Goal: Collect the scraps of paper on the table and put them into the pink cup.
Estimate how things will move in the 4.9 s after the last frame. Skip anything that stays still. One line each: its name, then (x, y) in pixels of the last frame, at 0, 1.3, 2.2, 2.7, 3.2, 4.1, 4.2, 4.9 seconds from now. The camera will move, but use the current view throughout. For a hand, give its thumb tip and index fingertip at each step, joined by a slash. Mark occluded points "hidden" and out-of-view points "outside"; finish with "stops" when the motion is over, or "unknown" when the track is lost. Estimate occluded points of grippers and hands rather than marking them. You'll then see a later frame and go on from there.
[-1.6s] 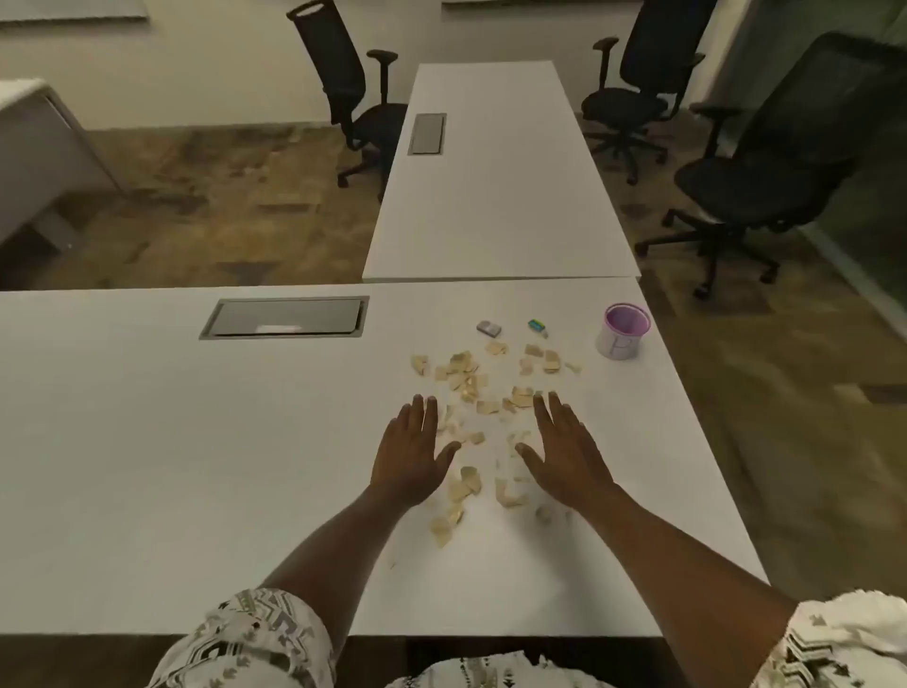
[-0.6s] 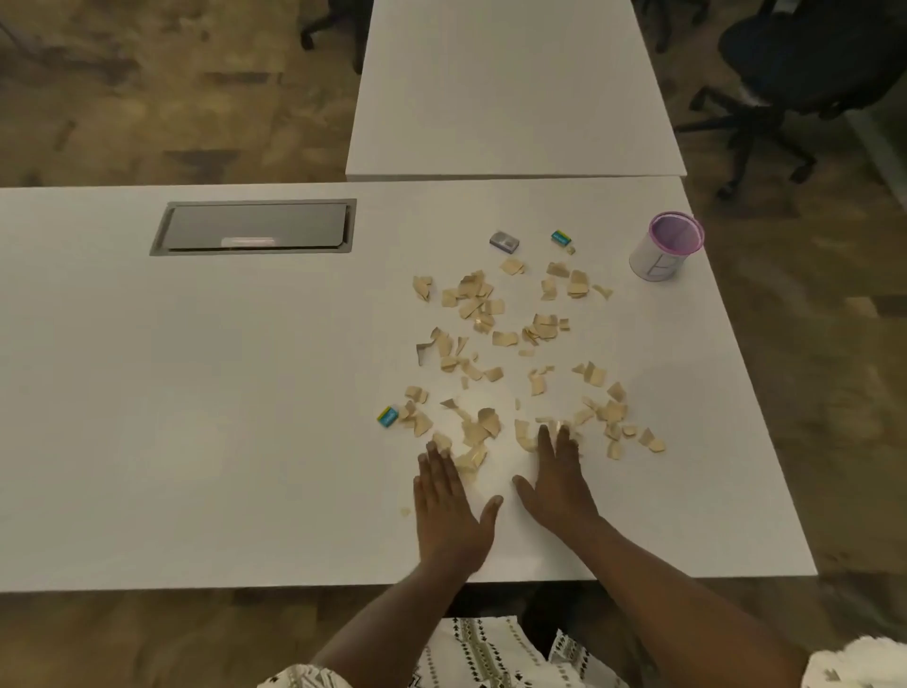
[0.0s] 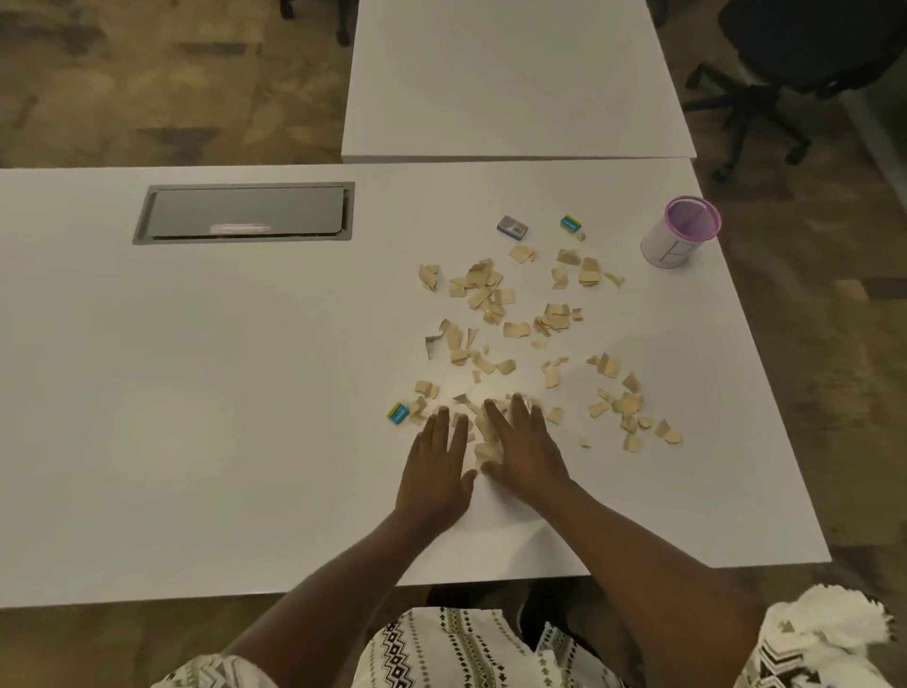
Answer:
bunch of beige paper scraps: (507, 407) (512, 405) (540, 384) (541, 386) (559, 367) (691, 217) (693, 213) (676, 231)
left hand: (473, 467)/(460, 415) (405, 534)/(421, 495) (412, 491)/(402, 476) (435, 472)/(431, 458) (458, 419)/(463, 426) (664, 203)/(666, 210) (674, 196)/(674, 203) (679, 202)/(677, 210)
right hand: (481, 459)/(493, 397) (517, 404)/(512, 408) (546, 380)/(536, 377) (547, 380)/(540, 377) (568, 364)/(559, 357) (708, 211)/(696, 204) (709, 204)/(699, 200) (719, 201)/(708, 209)

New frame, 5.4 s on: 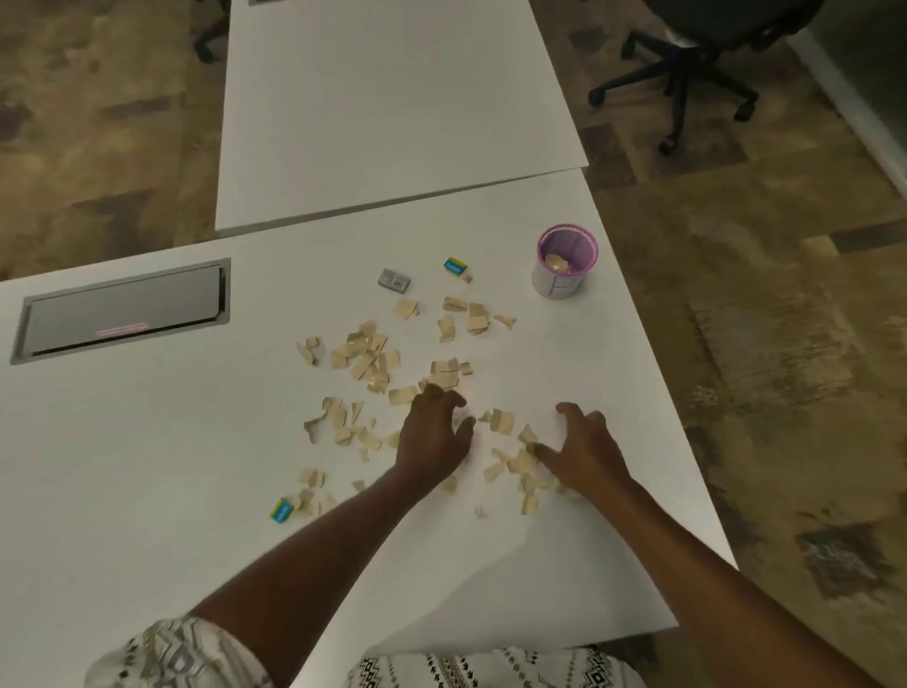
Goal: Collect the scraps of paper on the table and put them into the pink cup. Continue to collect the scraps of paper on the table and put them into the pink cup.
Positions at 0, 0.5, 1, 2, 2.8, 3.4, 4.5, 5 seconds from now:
bunch of beige paper scraps: (523, 462) (504, 465) (492, 446) (491, 429) (552, 296) (571, 249) (562, 263) (562, 263)
bunch of beige paper scraps: (310, 485) (310, 485) (322, 485) (371, 479) (494, 311) (564, 248) hidden hidden
bunch of beige paper scraps: hidden hidden hidden hidden hidden hidden (486, 469) (450, 467)
left hand: (471, 421)/(461, 407) (396, 511)/(343, 474) (392, 501)/(360, 456) (350, 481)/(356, 482) (467, 308)/(476, 311) (544, 240)/(549, 240) (426, 453)/(404, 418) (404, 540)/(342, 500)
right hand: (528, 448)/(559, 412) (502, 494)/(519, 454) (506, 471)/(484, 416) (504, 425)/(494, 428) (559, 296)/(551, 291) (586, 244)/(571, 237) (499, 498)/(534, 450) (451, 504)/(458, 461)

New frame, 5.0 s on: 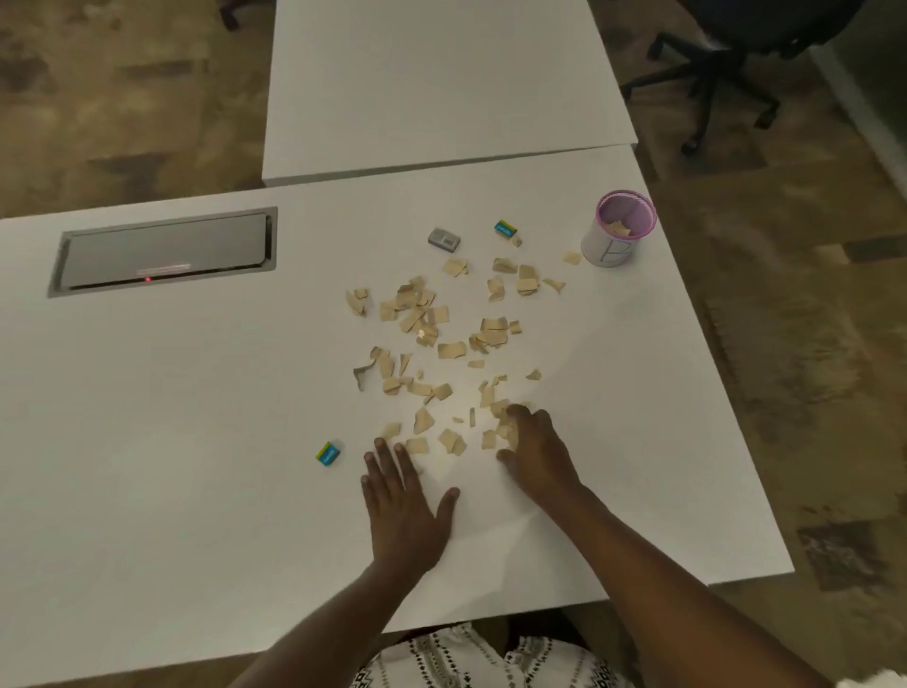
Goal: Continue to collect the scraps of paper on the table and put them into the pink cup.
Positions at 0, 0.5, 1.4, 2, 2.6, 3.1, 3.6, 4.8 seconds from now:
bunch of beige paper scraps: (502, 418) (484, 404) (485, 411) (511, 364) (615, 229) (632, 224) (615, 223) (615, 223)
bunch of beige paper scraps: (421, 433) (433, 436) (451, 423) (464, 360) (588, 215) hidden hidden hidden
left hand: (454, 486)/(392, 445) (439, 474)/(456, 409) (441, 431)/(447, 422) (458, 367)/(463, 367) (576, 225)/(581, 227) (624, 197)/(616, 201) (616, 199)/(615, 207) (436, 475)/(428, 458)
right hand: (502, 454)/(509, 413) (501, 443)/(465, 394) (494, 410)/(487, 414) (511, 354)/(509, 350) (615, 213)/(614, 211) (653, 201)/(648, 193) (645, 204)/(634, 205) (478, 460)/(462, 448)

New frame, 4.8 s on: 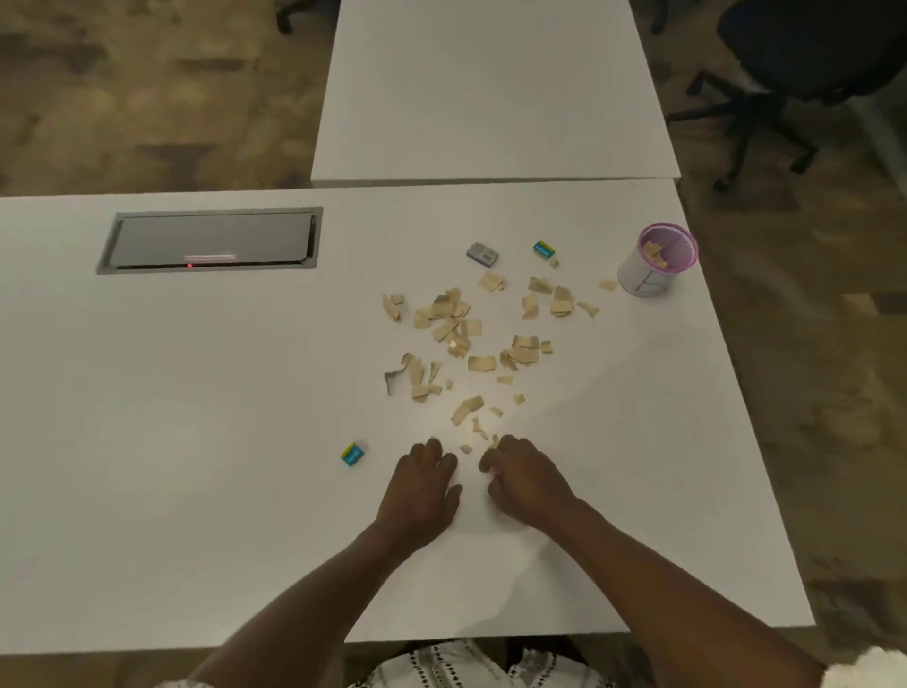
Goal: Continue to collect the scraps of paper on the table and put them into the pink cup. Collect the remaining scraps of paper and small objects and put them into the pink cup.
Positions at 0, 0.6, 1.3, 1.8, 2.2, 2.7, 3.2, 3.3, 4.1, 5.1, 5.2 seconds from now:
blue, green and yellow eraser: (351, 454) (355, 451) hidden hidden (451, 386) (534, 321) (576, 296) (585, 291) (649, 251) stops
bunch of beige paper scraps: (523, 350) (509, 358) (481, 388) (495, 392) (533, 377) (606, 313) (674, 242) (674, 243) hidden (666, 256) (666, 256)
bunch of beige paper scraps: (553, 301) (553, 301) (553, 301) (553, 301) (553, 301) (553, 301) hidden hidden hidden (540, 293) (535, 293)
left hand: (458, 486)/(451, 468) (363, 479)/(361, 434) (423, 413)/(430, 393) (427, 406)/(432, 396) (452, 389)/(459, 382) (533, 326)/(545, 316) (640, 230)/(647, 230) (650, 227)/(653, 227) (607, 261)/(599, 265) (427, 366)/(389, 316) (438, 359)/(402, 303)
right hand: (502, 476)/(485, 462) (505, 395)/(513, 337) (484, 408)/(473, 388) (508, 390)/(501, 389) (534, 373)/(538, 373) (609, 309)/(616, 306) (680, 240)/(683, 241) (681, 240)/(684, 240) (673, 229)/(664, 235) (534, 327)/(554, 283) (528, 326)/(542, 282)

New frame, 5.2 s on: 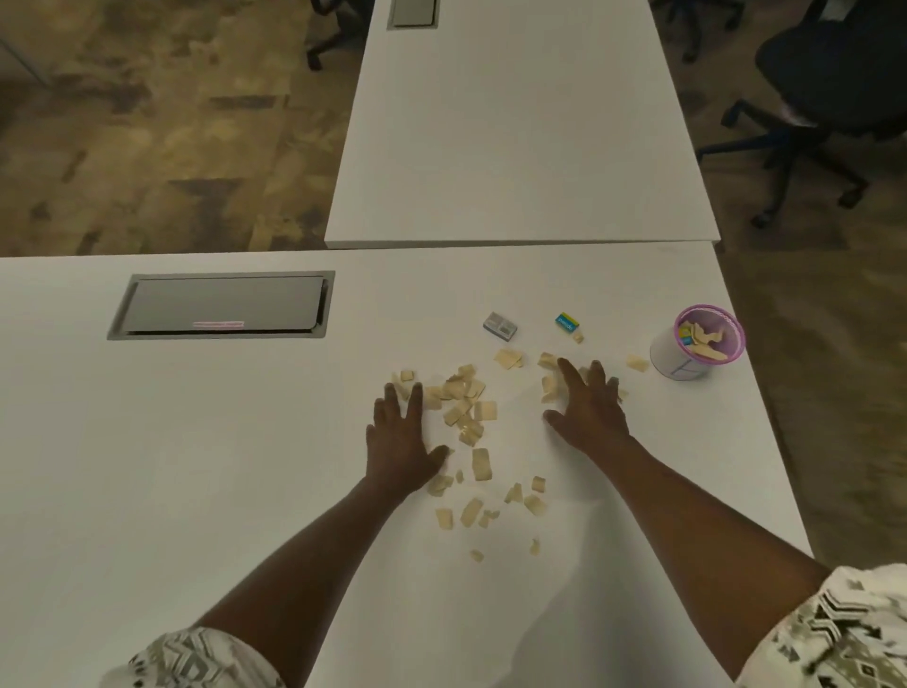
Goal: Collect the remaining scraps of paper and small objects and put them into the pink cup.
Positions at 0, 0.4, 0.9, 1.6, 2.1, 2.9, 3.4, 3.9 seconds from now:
bunch of beige paper scraps: (557, 373) (530, 383) (530, 411) (572, 422) (673, 395) (727, 332) (719, 339) (709, 325)
bunch of beige paper scraps: (462, 399) (474, 400) (487, 414) (522, 406) (629, 377) (721, 324) (699, 341) hidden
left hand: (449, 448)/(412, 384) (480, 432)/(465, 380) (474, 435)/(484, 420) (502, 430)/(516, 429) (600, 397)/(615, 393) (704, 326)/(700, 330) (716, 314)/(708, 318) (697, 285)/(691, 294)
right hand: (548, 412)/(565, 362) (547, 397)/(536, 384) (552, 423)/(538, 419) (568, 423)/(584, 396) (670, 387)/(669, 387) (732, 340)/(734, 341) (740, 329)/(732, 326) (685, 370)/(686, 336)

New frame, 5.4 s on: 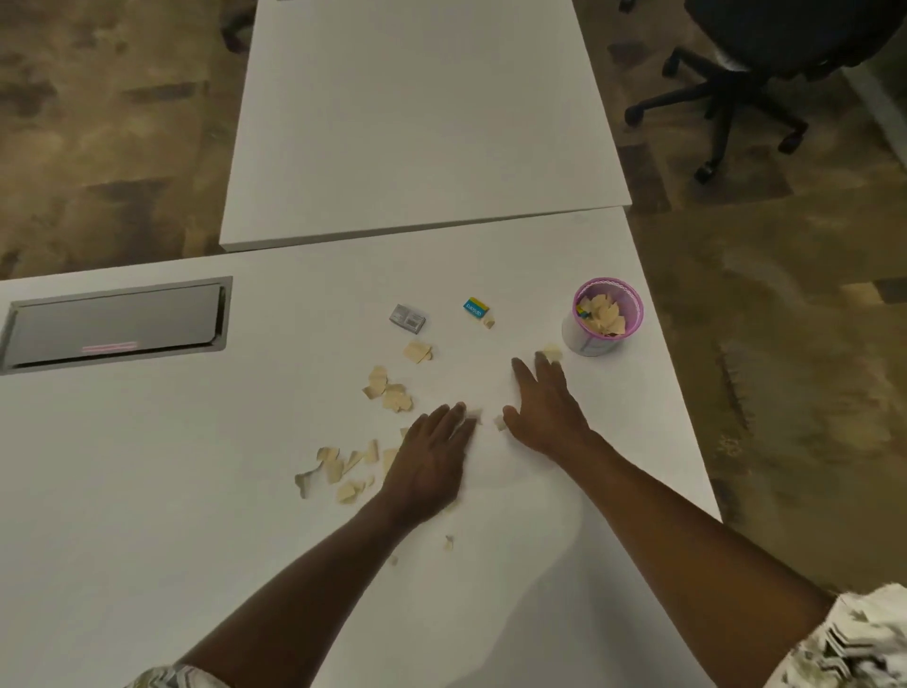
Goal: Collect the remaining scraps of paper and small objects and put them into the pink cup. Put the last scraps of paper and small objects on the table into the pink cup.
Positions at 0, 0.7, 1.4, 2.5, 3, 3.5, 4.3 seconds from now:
bunch of beige paper scraps: (502, 423) (405, 451) (426, 493) (609, 309) (609, 313) (600, 319) (600, 319)
left hand: (458, 450)/(468, 416) (395, 532)/(378, 466) (384, 528)/(392, 534) (590, 307)/(598, 305) (594, 314)/(609, 294) (534, 462)/(540, 451) (399, 650)/(412, 624)
right hand: (507, 405)/(520, 357) (430, 505)/(393, 458) (441, 505)/(434, 508) (635, 306)/(620, 294) (633, 318)/(619, 305) (554, 474)/(550, 469) (534, 674)/(523, 656)

